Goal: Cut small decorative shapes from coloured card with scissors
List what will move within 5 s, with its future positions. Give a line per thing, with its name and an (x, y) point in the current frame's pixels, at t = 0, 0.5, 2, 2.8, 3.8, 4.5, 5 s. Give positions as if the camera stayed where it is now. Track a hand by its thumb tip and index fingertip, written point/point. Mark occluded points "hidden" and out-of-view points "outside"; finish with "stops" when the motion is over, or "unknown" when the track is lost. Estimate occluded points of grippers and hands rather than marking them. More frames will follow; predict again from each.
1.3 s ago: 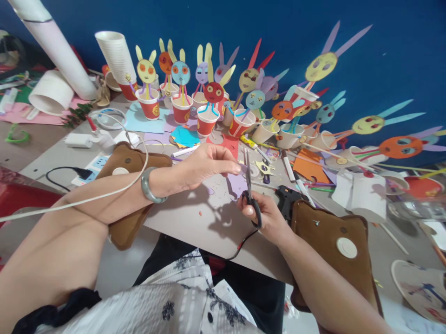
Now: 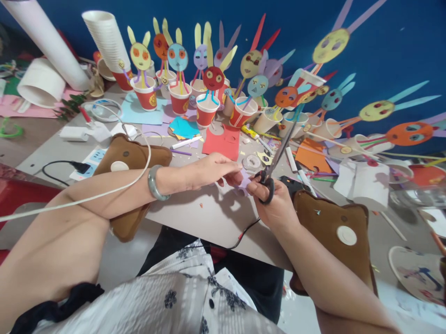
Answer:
black-handled scissors: (270, 172) (271, 172) (274, 172) (278, 171) (286, 173) (276, 164) (245, 179)
small purple card cutout: (245, 180) (244, 176) (244, 177) (243, 165) hidden hidden hidden
left hand: (244, 167)/(241, 182) (247, 185)/(243, 187) (248, 182)/(244, 184) (247, 165)/(238, 168) (223, 172)/(230, 166) (176, 170)/(178, 174) unknown
right hand: (245, 181)/(252, 188) (244, 182)/(251, 187) (248, 181)/(251, 183) (255, 177)/(259, 186) (257, 178)/(260, 182) (255, 168)/(264, 172) (239, 188)/(250, 181)

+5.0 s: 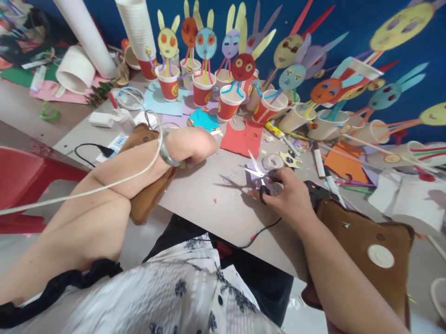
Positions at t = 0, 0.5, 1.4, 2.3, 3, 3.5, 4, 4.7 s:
black-handled scissors: (265, 179) (267, 178) (326, 177) (268, 181) (253, 183) (248, 189) (255, 184) (306, 174)
purple card sheet: (255, 177) (256, 174) (338, 135) (331, 138) stops
bright blue card piece: (204, 120) (204, 120) (204, 120) (204, 120) hidden hidden hidden (270, 166)
right hand: (256, 188)/(270, 182) (259, 188)/(271, 183) (289, 163)/(291, 161) (250, 190)/(249, 185) (251, 189)/(260, 192) (254, 195)/(256, 194) (256, 190)/(261, 192) (271, 178)/(269, 174)

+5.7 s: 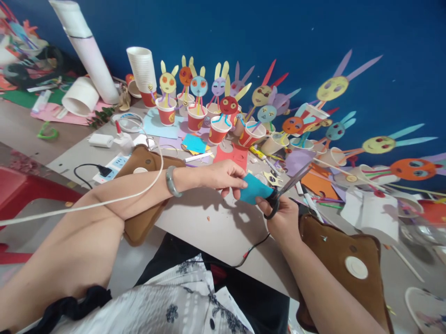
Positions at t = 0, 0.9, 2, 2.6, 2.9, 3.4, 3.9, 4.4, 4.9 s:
black-handled scissors: (280, 193) (303, 193) (292, 190) (273, 195) (268, 195) (274, 193) (274, 195) (275, 201) (279, 197)
bright blue card piece: (254, 189) (258, 185) (249, 187) (239, 203) (236, 206) (244, 199) (246, 200) (247, 209) (247, 201)
left hand: (247, 187)/(241, 190) (258, 177)/(254, 183) (246, 184)/(245, 184) (230, 209)/(231, 209) (237, 204)/(235, 205) (244, 194)/(240, 192) (241, 195)/(243, 193) (233, 231)/(222, 224) (242, 196)/(242, 197)
right hand: (252, 198)/(256, 195) (280, 186)/(269, 192) (262, 193)/(258, 202) (245, 206)/(253, 208) (242, 206)/(250, 210) (246, 201)/(251, 204) (249, 201)/(253, 201) (247, 210)/(252, 211) (252, 200)/(254, 199)

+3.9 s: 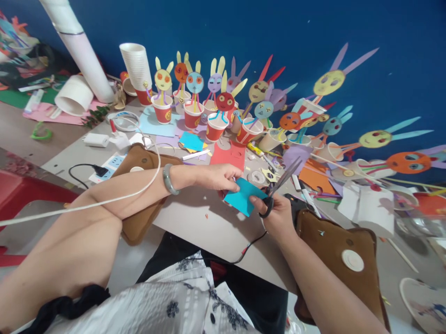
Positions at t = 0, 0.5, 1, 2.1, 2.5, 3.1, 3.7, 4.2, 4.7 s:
black-handled scissors: (272, 191) (273, 198) (277, 193) (283, 197) (272, 192) (279, 192) (274, 191) (270, 192) (270, 189)
bright blue card piece: (244, 197) (245, 206) (245, 198) (240, 193) (239, 195) (245, 197) (239, 204) (234, 207) (235, 205)
left hand: (239, 192)/(241, 190) (231, 228)/(220, 222) (240, 193)/(240, 194) (240, 181)/(245, 181) (241, 188)/(244, 185) (247, 189)/(237, 188) (242, 195)/(240, 195) (238, 200)/(237, 199) (236, 198)/(238, 193)
right hand: (247, 198)/(251, 197) (245, 207)/(250, 208) (250, 197)/(252, 196) (252, 195)/(251, 194) (244, 198)/(247, 196) (253, 194)/(256, 195) (248, 198)/(249, 199) (245, 198)/(248, 203) (243, 200)/(250, 203)

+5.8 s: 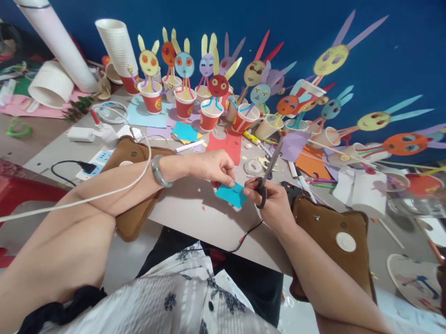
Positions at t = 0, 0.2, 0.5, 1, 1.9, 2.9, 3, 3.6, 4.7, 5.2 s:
black-handled scissors: (266, 177) (264, 179) (256, 181) (260, 178) (268, 176) (286, 176) (288, 176) (279, 176) (263, 175) (280, 169)
bright blue card piece: (231, 195) (231, 200) (230, 202) (230, 197) (231, 189) (242, 176) (243, 176) (240, 191) (235, 197) (245, 186)
left hand: (233, 187)/(231, 186) (230, 193)/(230, 191) (230, 195)/(230, 193) (232, 188)/(229, 187) (235, 181)/(231, 179) (244, 167)/(241, 170) (242, 169)/(237, 171) (241, 190)/(232, 192) (237, 191)/(234, 193) (230, 174)/(229, 179)
right hand: (241, 190)/(245, 192) (237, 189)/(240, 193) (233, 192)/(239, 198) (237, 190)/(243, 194) (241, 189)/(248, 190) (257, 179)/(257, 184) (258, 178)/(258, 186) (257, 179)/(254, 189) (241, 188)/(247, 191) (257, 177)/(262, 183)

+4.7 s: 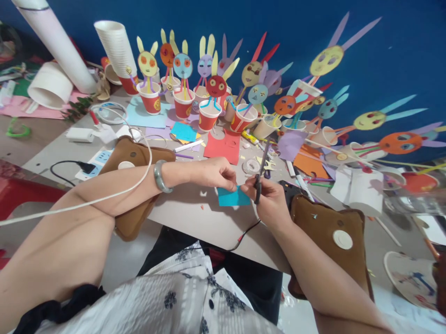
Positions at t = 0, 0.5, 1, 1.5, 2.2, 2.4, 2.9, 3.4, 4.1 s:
black-handled scissors: (261, 174) (277, 168) (270, 172) (266, 172) (272, 170) (272, 170) (262, 176) (245, 180) (244, 180)
bright blue card piece: (233, 196) (243, 185) (236, 192) (232, 193) (245, 177) (246, 179) (242, 137) (245, 148) (245, 151)
left hand: (235, 190)/(232, 192) (228, 174)/(227, 178) (230, 184)/(232, 186) (228, 185)/(228, 188) (236, 180)/(238, 176) (236, 179)/(234, 180) (234, 139)/(230, 145) (237, 150)/(233, 153) (237, 152)/(233, 156)
right hand: (239, 187)/(245, 190) (255, 176)/(260, 182) (247, 180)/(245, 185) (243, 184)/(248, 188) (248, 180)/(256, 188) (250, 181)/(255, 187) (247, 187)/(241, 187) (236, 194)/(238, 202) (238, 193)/(240, 204)

